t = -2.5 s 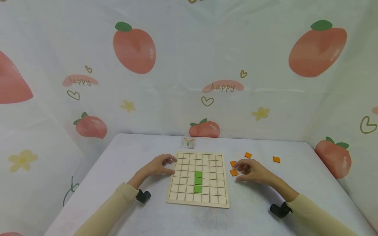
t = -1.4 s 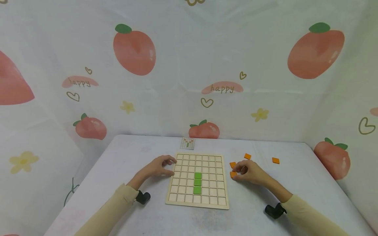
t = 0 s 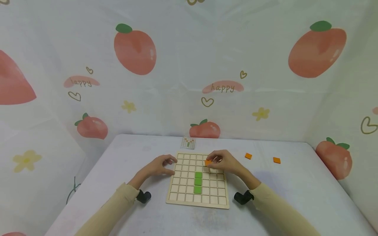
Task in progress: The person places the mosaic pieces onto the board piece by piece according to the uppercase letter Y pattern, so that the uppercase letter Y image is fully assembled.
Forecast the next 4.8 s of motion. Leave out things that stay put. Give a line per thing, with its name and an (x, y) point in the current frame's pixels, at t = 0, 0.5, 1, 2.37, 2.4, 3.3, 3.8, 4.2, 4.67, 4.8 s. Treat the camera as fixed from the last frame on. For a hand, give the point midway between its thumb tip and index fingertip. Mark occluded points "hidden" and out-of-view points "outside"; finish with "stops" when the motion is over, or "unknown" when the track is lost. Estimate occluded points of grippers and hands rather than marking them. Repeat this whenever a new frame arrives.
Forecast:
orange square mosaic tile: (208, 163) (199, 161) (192, 159) (186, 161) stops
right hand: (206, 165) (196, 163) (189, 162) (182, 163) (182, 163) (187, 160) (198, 158) (209, 159) (228, 159) (230, 160)

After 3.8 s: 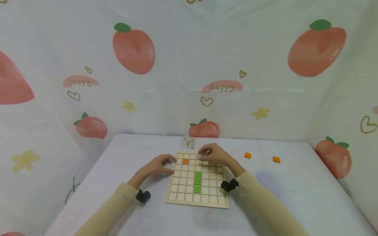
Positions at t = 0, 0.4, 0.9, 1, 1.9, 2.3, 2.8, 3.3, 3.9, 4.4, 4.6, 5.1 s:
orange square mosaic tile: (234, 164) (234, 164) (234, 164) (234, 164) (234, 164) (233, 165) (233, 163) (232, 160) (223, 160) (218, 162) (214, 163) (206, 164)
right hand: (198, 158) (208, 159) (227, 159) (230, 160) (230, 166) (231, 167) (231, 166) (229, 163) (222, 163) (215, 165) (212, 166) (203, 167)

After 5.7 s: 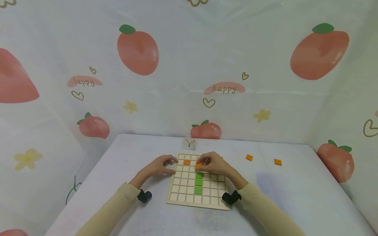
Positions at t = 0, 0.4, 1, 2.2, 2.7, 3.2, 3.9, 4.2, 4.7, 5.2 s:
right hand: (195, 169) (192, 169) (190, 170) (189, 171) (191, 169) (207, 166) (235, 169) (243, 167) (253, 161) (250, 158)

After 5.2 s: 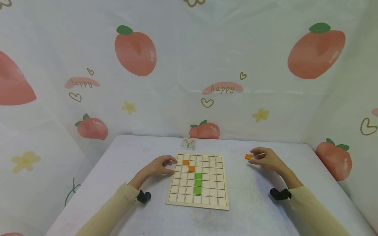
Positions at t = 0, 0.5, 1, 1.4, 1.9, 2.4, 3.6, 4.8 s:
orange square mosaic tile: (248, 157) (248, 157) (248, 157) (248, 157) (248, 158) (244, 158) (223, 167) (207, 168)
right hand: (249, 158) (247, 159) (247, 160) (248, 160) (247, 160) (244, 160) (223, 169) (206, 170)

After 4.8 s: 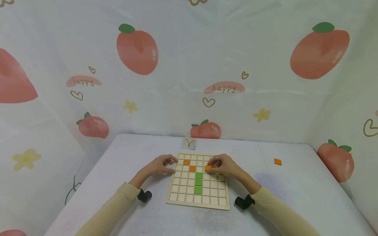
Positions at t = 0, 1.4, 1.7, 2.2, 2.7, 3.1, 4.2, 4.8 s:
right hand: (206, 170) (204, 171) (204, 171) (210, 170) (229, 169) (244, 172) (274, 164) (277, 162)

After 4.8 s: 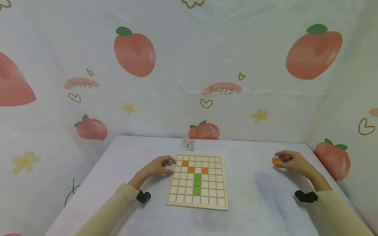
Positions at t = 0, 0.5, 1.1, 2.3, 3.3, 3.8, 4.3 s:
orange square mosaic tile: (275, 161) (275, 161) (275, 161) (246, 163) (225, 166) (217, 164) (212, 163)
right hand: (275, 162) (274, 163) (274, 164) (245, 165) (224, 169) (216, 166) (210, 166)

